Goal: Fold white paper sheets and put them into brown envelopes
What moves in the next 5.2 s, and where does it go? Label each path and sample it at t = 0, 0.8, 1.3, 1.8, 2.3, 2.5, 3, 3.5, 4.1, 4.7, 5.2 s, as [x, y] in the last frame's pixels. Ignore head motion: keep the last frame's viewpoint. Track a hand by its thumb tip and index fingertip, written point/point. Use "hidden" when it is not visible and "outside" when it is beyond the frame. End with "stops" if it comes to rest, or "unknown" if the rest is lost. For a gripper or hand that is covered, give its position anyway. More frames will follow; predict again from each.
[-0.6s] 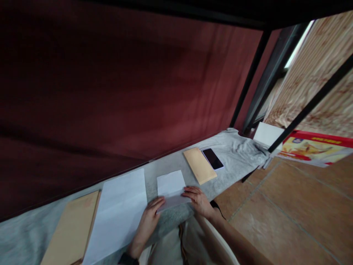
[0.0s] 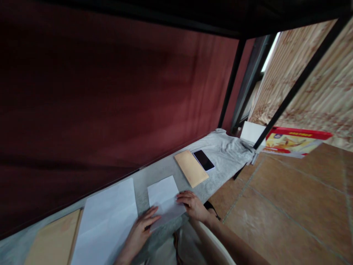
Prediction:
small folded white paper sheet: [165, 199] [164, 195] [165, 196] [166, 198] [166, 199] [166, 199] [167, 199] [165, 195] stops
left hand: [155, 228]/[161, 217] [158, 220]/[161, 214] [158, 224]/[162, 218] [151, 228]/[167, 213] [150, 223]/[164, 212] [165, 197]/[171, 188] [164, 191]/[163, 181] [153, 224]/[159, 214] [153, 207]/[155, 207] [152, 201]/[152, 196] [152, 202]/[154, 196]

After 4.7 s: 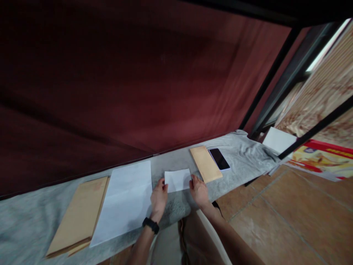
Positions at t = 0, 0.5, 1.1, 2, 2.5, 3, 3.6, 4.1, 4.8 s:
left hand: [165, 185]/[165, 181] [166, 186]/[167, 181] [170, 185]/[171, 178] [173, 187]/[167, 177] [170, 189]/[168, 178] [173, 187]/[167, 177] [169, 189]/[166, 180] unknown
right hand: [192, 182]/[190, 177] [180, 184]/[179, 175] [179, 187]/[181, 175] [188, 185]/[189, 175] [172, 184]/[172, 174] [181, 183]/[185, 172] [184, 186]/[188, 175] [184, 187]/[188, 176] [187, 179]/[184, 182]

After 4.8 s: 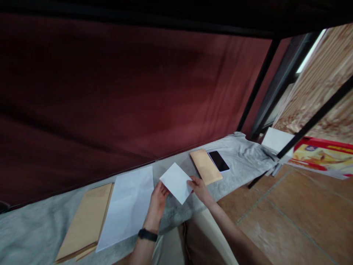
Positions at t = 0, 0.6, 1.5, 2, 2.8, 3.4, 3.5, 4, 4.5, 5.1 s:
left hand: [163, 181]/[165, 180] [169, 189]/[170, 190] [185, 187]/[183, 180] [177, 190]/[173, 181] [173, 193]/[167, 184] [173, 193]/[167, 184] [173, 193]/[167, 184] [182, 199]/[178, 188] [188, 189]/[186, 180] [172, 196]/[168, 186]
right hand: [187, 181]/[185, 185] [180, 187]/[177, 178] [185, 193]/[184, 180] [184, 191]/[186, 179] [181, 196]/[181, 185] [187, 202]/[189, 190] stops

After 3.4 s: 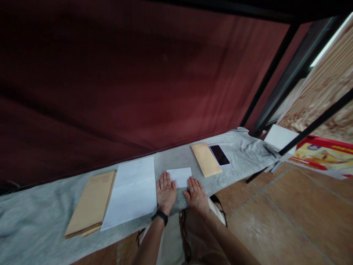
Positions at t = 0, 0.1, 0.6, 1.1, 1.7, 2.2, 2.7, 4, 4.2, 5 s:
left hand: [173, 183]/[168, 174] [173, 183]/[167, 174] [182, 189]/[177, 178] [188, 180]/[186, 171] [172, 185]/[168, 177] [167, 185]/[167, 178] [170, 187]/[170, 179] [173, 182]/[166, 176] unknown
right hand: [186, 192]/[188, 180] [186, 192]/[188, 181] [187, 192]/[188, 181] [188, 192]/[188, 182] [188, 192]/[188, 181] [187, 192]/[188, 180] [188, 192]/[189, 180] [190, 183]/[188, 180] [190, 183]/[188, 181] [194, 184]/[187, 175]

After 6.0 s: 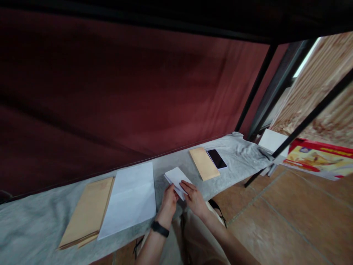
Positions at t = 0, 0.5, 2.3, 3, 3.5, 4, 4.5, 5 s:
left hand: [177, 183]/[178, 182] [176, 181]/[177, 182] [170, 179]/[170, 182] [175, 184]/[172, 181] [188, 182]/[187, 175] [178, 179]/[174, 171] [172, 192]/[169, 181] [175, 192]/[171, 186]
right hand: [186, 195]/[179, 184] [188, 201]/[179, 185] [193, 177]/[191, 180] [186, 193]/[182, 187] [186, 192]/[184, 182] [187, 192]/[185, 181] [186, 180]/[184, 176] [185, 184]/[185, 185]

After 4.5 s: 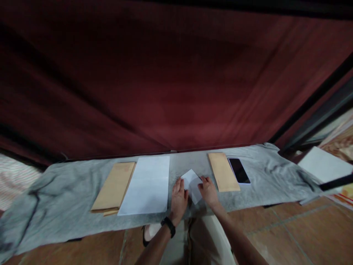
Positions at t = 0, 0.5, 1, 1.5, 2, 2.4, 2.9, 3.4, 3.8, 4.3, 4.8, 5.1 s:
small folded white paper sheet: [192, 185] [194, 185] [197, 187] [194, 184] [194, 185] [194, 184] [195, 185] [198, 175] [195, 182] [193, 184] stops
left hand: [185, 191]/[183, 180] [188, 194]/[184, 186] [189, 194]/[187, 194] [190, 193]/[186, 193] [188, 192]/[185, 191] [187, 192]/[185, 192] [188, 190]/[185, 191] [188, 180]/[187, 181] [191, 189]/[188, 183] [187, 185]/[187, 178] [200, 187]/[201, 177] [198, 182]/[197, 173]
right hand: [201, 184]/[199, 178] [200, 189]/[199, 189] [205, 181]/[205, 182] [193, 189]/[195, 179] [188, 189]/[187, 180] [189, 179]/[189, 171] [186, 204]/[186, 191] [203, 186]/[199, 177] [206, 194]/[203, 186] [195, 202]/[194, 190] [196, 203]/[194, 193] [195, 204]/[193, 193]

